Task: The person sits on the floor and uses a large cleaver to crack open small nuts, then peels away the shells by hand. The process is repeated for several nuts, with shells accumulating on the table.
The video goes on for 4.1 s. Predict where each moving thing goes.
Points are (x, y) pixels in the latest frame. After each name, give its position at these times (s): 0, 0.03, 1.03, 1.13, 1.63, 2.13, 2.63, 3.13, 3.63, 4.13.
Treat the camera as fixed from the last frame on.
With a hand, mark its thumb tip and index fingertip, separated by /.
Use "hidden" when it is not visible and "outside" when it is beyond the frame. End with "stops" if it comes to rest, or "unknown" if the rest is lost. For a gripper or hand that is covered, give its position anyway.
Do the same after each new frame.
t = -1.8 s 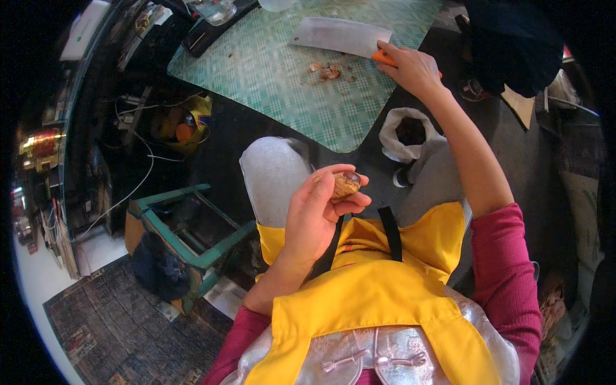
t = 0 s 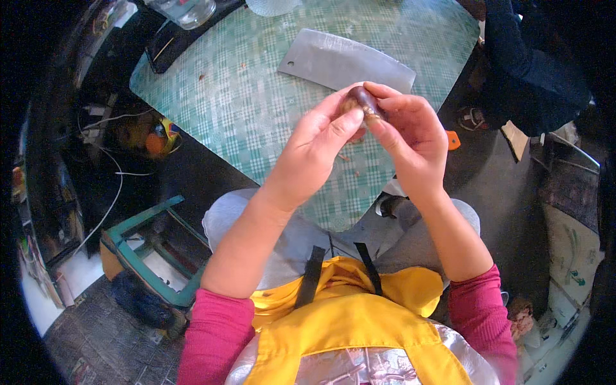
brown chestnut: (363, 102) (361, 101) (360, 123) (362, 124) (358, 128) (329, 111) (346, 117) (350, 119) (354, 113) (305, 116)
left hand: (354, 115)/(366, 91) (351, 107)/(367, 88) (359, 111)/(360, 110) (359, 112)/(356, 110) (352, 119)/(354, 107) (298, 79)/(352, 101) (322, 84)/(352, 99) (336, 96)/(350, 102) (339, 81)/(360, 100) (299, 79)/(314, 106)
right hand: (370, 124)/(375, 101) (367, 126)/(372, 102) (362, 127)/(355, 109) (362, 126)/(356, 112) (369, 127)/(367, 127) (367, 114)/(360, 100) (356, 129)/(347, 115) (363, 128)/(347, 128) (364, 114)/(358, 115) (356, 119)/(356, 112)

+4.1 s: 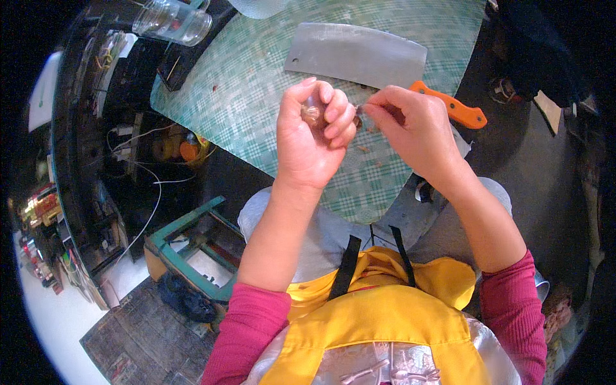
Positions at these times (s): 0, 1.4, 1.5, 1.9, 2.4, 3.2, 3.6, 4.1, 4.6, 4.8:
steel cleaver with orange handle: (364, 56) (365, 237) (345, 314) (338, 349) (339, 355) (334, 355) (333, 368) (333, 370) (330, 364) (331, 363)
brown chestnut: (313, 114) hidden hidden (373, 330) (374, 334) (365, 321) (360, 338) (351, 346) (367, 327) (371, 327)
left hand: (299, 78)/(319, 102) (335, 297)/(354, 261) (319, 308)/(357, 273) (357, 348)/(380, 309) (361, 353)/(382, 311) (363, 337)/(372, 300) (357, 357)/(367, 320) (341, 363)/(358, 333) (365, 343)/(372, 307) (370, 341)/(380, 310)
right hand: (371, 108)/(371, 101) (453, 273)/(453, 253) (424, 318)/(418, 313) (413, 343)/(397, 339) (412, 347)/(396, 343) (406, 349)/(390, 342) (400, 362)/(385, 358) (397, 368)/(386, 359) (402, 361)/(386, 356) (395, 364)/(387, 355)

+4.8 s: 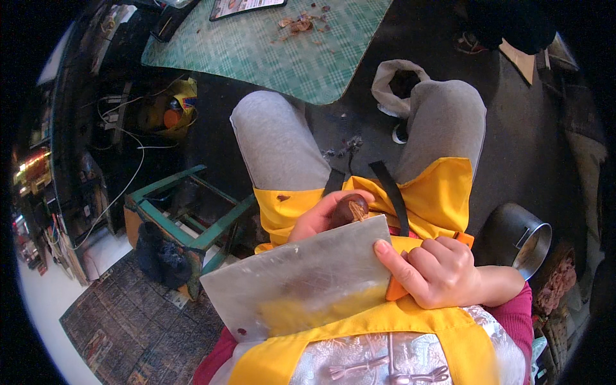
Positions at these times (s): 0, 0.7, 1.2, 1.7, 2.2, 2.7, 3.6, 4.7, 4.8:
steel cleaver with orange handle: (308, 276) (309, 280) (318, 114) (367, 67) (299, 253) (304, 266) (308, 294) (305, 282) (306, 282)
brown chestnut: (350, 211) (357, 212) (340, 157) (324, 110) (332, 182) (330, 203) (326, 239) (338, 213) (338, 213)
left hand: (351, 226)/(358, 193) (346, 210)/(367, 211) (319, 110)/(331, 111) (322, 93)/(327, 83) (353, 206)/(354, 167) (291, 236)/(363, 227) (339, 267)/(350, 219) (331, 254)/(349, 194) (334, 255)/(351, 196)
right hand: (395, 275)/(378, 244) (401, 276)/(380, 246) (415, 166)/(410, 119) (430, 157)/(428, 116) (393, 240)/(371, 215) (408, 255)/(379, 227) (403, 271)/(375, 256) (400, 273)/(380, 245) (401, 272)/(380, 245)

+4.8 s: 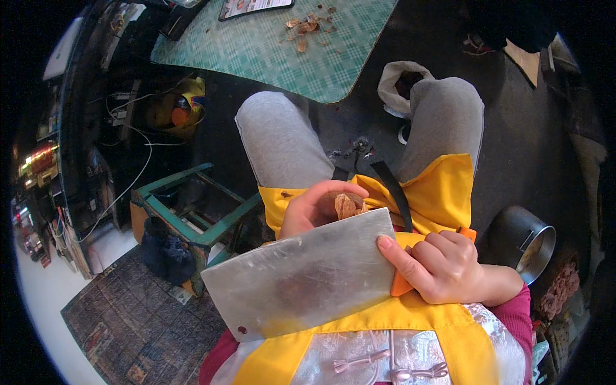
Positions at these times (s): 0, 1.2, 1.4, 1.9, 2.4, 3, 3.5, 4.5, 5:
steel cleaver with orange handle: (310, 274) (305, 279) (305, 280) (306, 280) (308, 288) (307, 269) (306, 274) (305, 292) (303, 297)
brown chestnut: (344, 205) (346, 200) (345, 204) (348, 201) (347, 207) (347, 197) (344, 205) (332, 235) (314, 256)
left hand: (339, 245)/(356, 190) (355, 217)/(360, 192) (356, 227)/(366, 203) (362, 225)/(368, 204) (362, 234)/(374, 211) (366, 225)/(366, 194) (368, 234)/(364, 206) (342, 269)/(358, 232) (324, 280)/(342, 247)
right hand: (404, 267)/(384, 238) (404, 268)/(380, 240) (402, 266)/(378, 241) (400, 261)/(375, 242) (402, 267)/(378, 248) (403, 255)/(381, 230) (402, 264)/(377, 234) (400, 277)/(374, 254) (395, 282)/(376, 257)

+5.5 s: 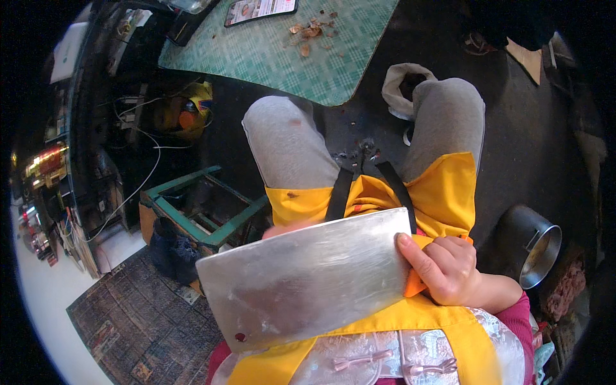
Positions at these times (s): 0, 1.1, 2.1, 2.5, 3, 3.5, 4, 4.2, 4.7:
steel cleaver with orange handle: (310, 278) (311, 285) (310, 261) (309, 264) (317, 166) (287, 209) (286, 234) (287, 233) (296, 263)
brown chestnut: hidden hidden (361, 193) (358, 205) (346, 168) (330, 123) (340, 140) (343, 142) (342, 180)
left hand: (334, 233)/(340, 204) (369, 268)/(381, 233) (378, 210)/(369, 179) (370, 208)/(366, 195) (356, 194)/(346, 171) (295, 130)/(333, 107) (313, 115)/(351, 126) (316, 116)/(357, 126) (314, 147)/(352, 176)
right hand: (414, 267)/(396, 237) (404, 272)/(390, 243) (407, 249)/(383, 226) (406, 252)/(385, 231) (413, 186)/(400, 151) (398, 195)/(381, 153) (375, 216)/(351, 195) (376, 215)/(354, 193) (382, 245)/(357, 227)

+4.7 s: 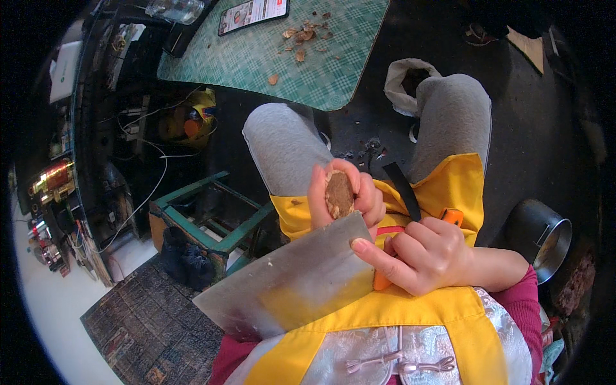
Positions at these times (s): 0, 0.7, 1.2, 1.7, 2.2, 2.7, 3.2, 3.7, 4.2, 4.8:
steel cleaver with orange handle: (296, 277) (291, 285) (291, 278) (291, 284) (293, 290) (293, 229) (294, 108) (299, 239) (300, 230) (301, 252)
brown chestnut: (339, 193) (332, 208) (340, 188) (338, 199) (328, 223) (344, 195) (357, 171) (339, 162) (347, 150) (354, 158)
left hand: (309, 161)/(349, 190) (317, 168)/(342, 212) (317, 149)/(347, 198) (308, 160)/(346, 207) (302, 179)/(339, 238) (297, 198)/(328, 214) (355, 180)/(353, 147) (318, 194)/(354, 139) (313, 162)/(352, 128) (314, 158)/(354, 135)
right hand: (384, 255)/(356, 241) (387, 259)/(357, 250) (386, 256)/(357, 241) (389, 258)/(358, 244) (389, 271)/(359, 254) (393, 223)/(387, 184) (395, 177)/(388, 136) (391, 226)/(370, 196) (396, 217)/(376, 190) (391, 232)/(370, 209)

